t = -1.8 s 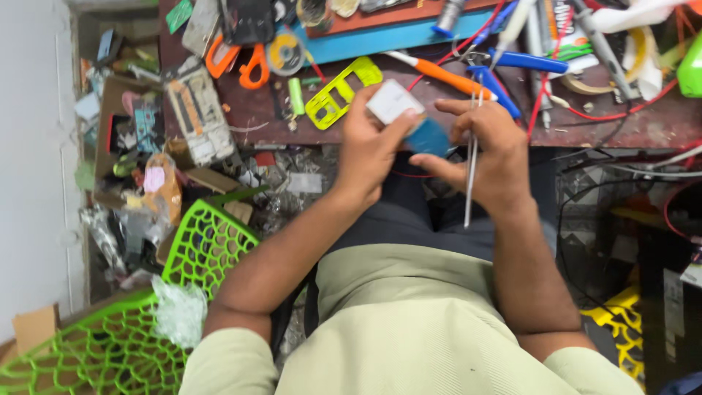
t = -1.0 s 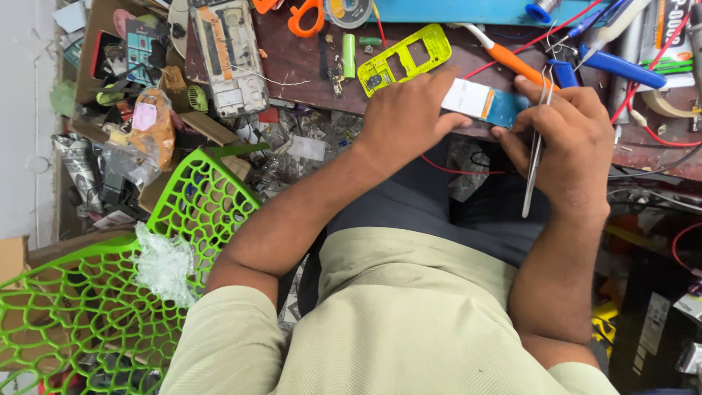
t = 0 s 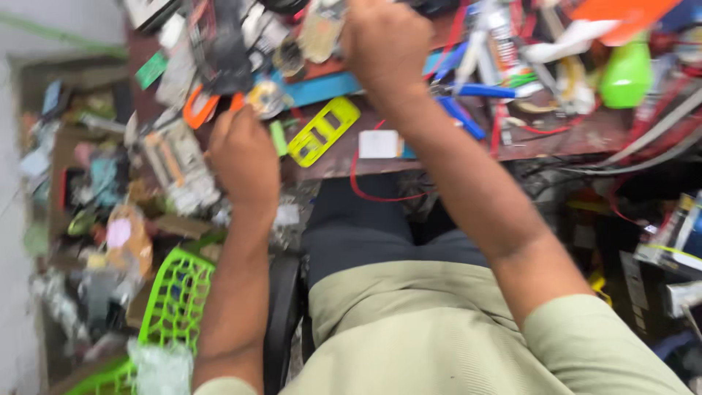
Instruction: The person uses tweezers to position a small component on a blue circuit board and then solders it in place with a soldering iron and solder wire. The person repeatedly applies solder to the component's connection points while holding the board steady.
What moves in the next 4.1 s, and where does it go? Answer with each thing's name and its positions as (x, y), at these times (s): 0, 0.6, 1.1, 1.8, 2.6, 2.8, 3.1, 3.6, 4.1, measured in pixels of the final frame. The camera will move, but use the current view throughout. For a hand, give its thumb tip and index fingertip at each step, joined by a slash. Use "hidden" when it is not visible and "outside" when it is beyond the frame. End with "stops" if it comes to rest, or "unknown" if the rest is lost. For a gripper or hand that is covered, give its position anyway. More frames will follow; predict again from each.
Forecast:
curved metal tweezers: (445, 109) (363, 68) stops
small wire spool with yellow label: (267, 99) (393, 203) (408, 200) (403, 207) (399, 211) (387, 193) (380, 186) (410, 191) (420, 176)
left hand: (254, 115)/(249, 105) (380, 182)/(397, 172) (356, 146)/(352, 133) (411, 185)/(409, 182) (416, 192)/(410, 196) (402, 172)/(398, 174) (387, 162)/(386, 166) (406, 158)/(409, 177) (412, 148)/(413, 162)
right hand: (349, 14)/outside (384, 189)/(374, 168) (413, 180)/(404, 177) (419, 177)/(422, 173) outside/(545, 3) unknown

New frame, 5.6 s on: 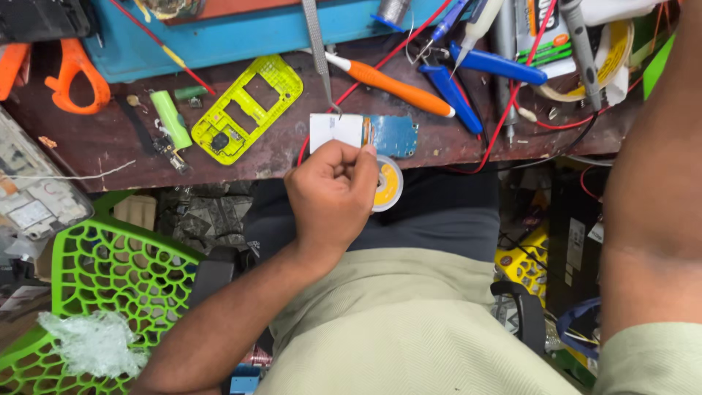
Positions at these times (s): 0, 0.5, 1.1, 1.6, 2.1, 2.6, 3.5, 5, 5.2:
small wire spool with yellow label: (376, 183) (336, 183) (368, 182) (376, 177) stops
black soldering iron: hidden hidden (535, 200) (462, 182) (451, 187) (451, 185) (439, 190) (431, 193) (431, 193)
left hand: (371, 146)/(368, 168) (322, 146)/(320, 161) (354, 152)/(346, 163) (367, 146)/(361, 156) (368, 142)/(363, 157) (370, 140)/(364, 155) (370, 139)/(364, 155) stops

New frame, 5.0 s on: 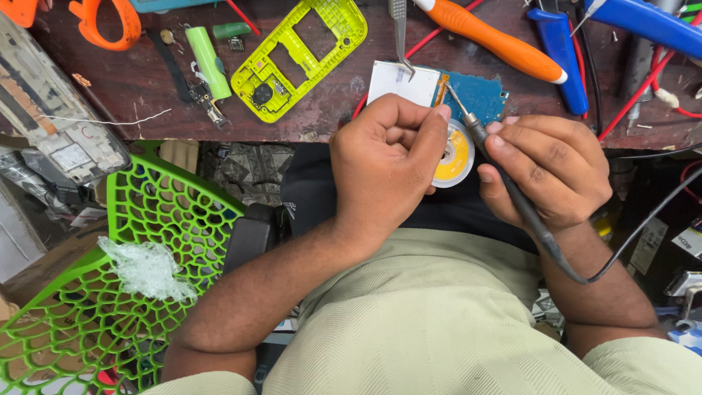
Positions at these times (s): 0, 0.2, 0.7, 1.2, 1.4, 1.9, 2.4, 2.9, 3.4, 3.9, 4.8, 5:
small wire spool with yellow label: (446, 153) (446, 153) (443, 152) (443, 151) (443, 153) (442, 154) (443, 155) (443, 155) (444, 154) (444, 155) (442, 170) (442, 175)
black soldering iron: (510, 187) (509, 186) (512, 186) (512, 186) (512, 186) (514, 189) (514, 191) (515, 191) (517, 192) (517, 193) (535, 209) (558, 177)
left hand: (445, 112)/(437, 128) (444, 113)/(436, 124) (440, 123)/(436, 113) (440, 122)/(438, 111) (441, 120)/(438, 114) (439, 123)/(434, 118) (439, 123)/(431, 126) (439, 124)/(431, 126) (438, 122)/(429, 125) (438, 125)/(427, 131) (437, 141)/(423, 147) (440, 145)/(427, 148)
right hand: (477, 155)/(490, 137) (478, 153)/(490, 137) (478, 155)/(491, 138) (478, 155)/(490, 138) (478, 156)/(490, 139) (479, 158)/(491, 141) (480, 161)/(491, 142) (479, 161)/(491, 143) (480, 160)/(492, 141) (480, 162)/(492, 144) (497, 175)/(506, 156) (489, 159)/(509, 158)

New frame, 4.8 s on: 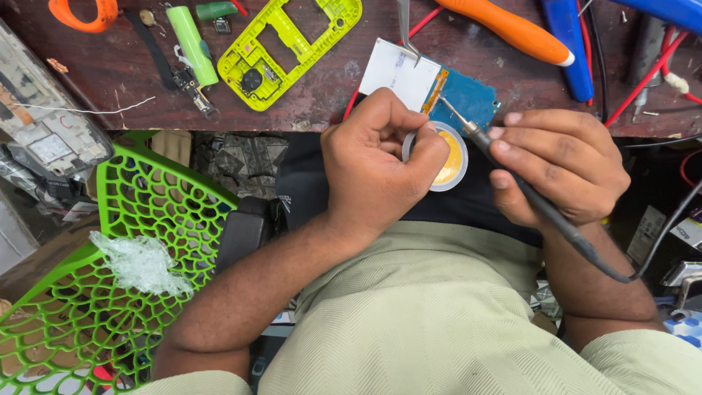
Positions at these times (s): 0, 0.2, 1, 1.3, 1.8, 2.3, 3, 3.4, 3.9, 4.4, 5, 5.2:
small wire spool with yellow label: (437, 156) (437, 161) (422, 145) (437, 150) (439, 149) (442, 148) (432, 151) (426, 150) (427, 150) (426, 153) stops
black soldering iron: (531, 195) (554, 162) (546, 181) (535, 181) (541, 186) (535, 183) (525, 188) (525, 189) (520, 184) (530, 186) stops
left hand: (432, 126)/(418, 132) (434, 130)/(421, 133) (422, 118)/(413, 108) (431, 116)/(417, 115) (435, 112)/(419, 114) (436, 111)/(419, 113) (434, 121)/(423, 115) (420, 133)/(407, 113) (423, 133)/(409, 115) (423, 138)/(408, 115) stops
right hand: (492, 161)/(502, 142) (484, 144)/(505, 143) (507, 144)/(522, 126) (496, 145)/(532, 146) (498, 147)/(532, 153) (491, 144)/(527, 155) (485, 149)/(518, 156) (486, 153)/(517, 155) (488, 152)/(516, 153) (492, 153)/(520, 154) stops

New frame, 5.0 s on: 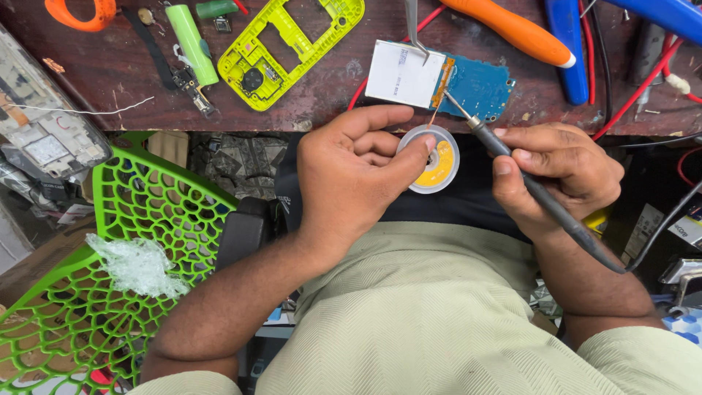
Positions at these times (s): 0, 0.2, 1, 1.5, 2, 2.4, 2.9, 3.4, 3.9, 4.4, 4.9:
small wire spool with yellow label: (428, 159) (426, 159) (424, 160) (424, 165) (424, 180) (441, 147) (443, 139) (445, 141) (446, 138) (446, 140) (439, 147)
black soldering iron: (534, 189) (534, 189) (533, 187) (534, 190) (560, 197) (572, 190) (551, 182) (547, 181) (545, 182) (534, 180) (525, 181)
left hand: (426, 142)/(410, 114) (424, 143)/(409, 113) (424, 142)/(409, 109) (424, 148)/(410, 111) (424, 165)/(412, 138) (431, 135)/(418, 121) (436, 122)/(420, 116) (439, 121)/(422, 115) (439, 119)/(423, 112) (440, 122)/(426, 111) (439, 130)/(432, 112)
right hand: (497, 156)/(522, 157) (496, 155)/(521, 156) (496, 155)/(522, 153) (495, 156)/(522, 156) (535, 171)/(561, 163) (552, 165)/(584, 155) (507, 146)/(539, 144) (504, 145)/(535, 144) (503, 141)/(529, 143) (497, 145)/(524, 144) (487, 147)/(519, 149)

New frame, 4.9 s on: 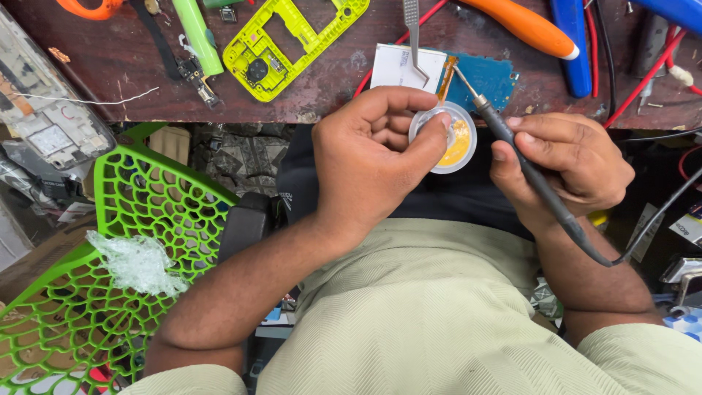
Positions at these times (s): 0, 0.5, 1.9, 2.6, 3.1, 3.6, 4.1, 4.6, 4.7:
small wire spool with yellow label: (443, 137) (438, 142) (433, 141) (432, 144) (430, 148) (424, 152) (421, 154) stops
black soldering iron: (530, 172) (529, 174) (531, 176) (525, 178) (519, 182) (516, 183) stops
left hand: (443, 119)/(436, 101) (439, 133)/(436, 97) (431, 131)/(427, 98) (429, 135)/(426, 102) (428, 137)/(425, 114) (423, 139)/(422, 116) (420, 140)/(421, 120) (418, 143)/(422, 126) (418, 143)/(422, 128)
right hand: (492, 138)/(523, 139) (487, 140)/(520, 141) (492, 143)/(524, 144) (492, 145)/(519, 146) (485, 152)/(514, 150) (480, 156)/(511, 157) stops

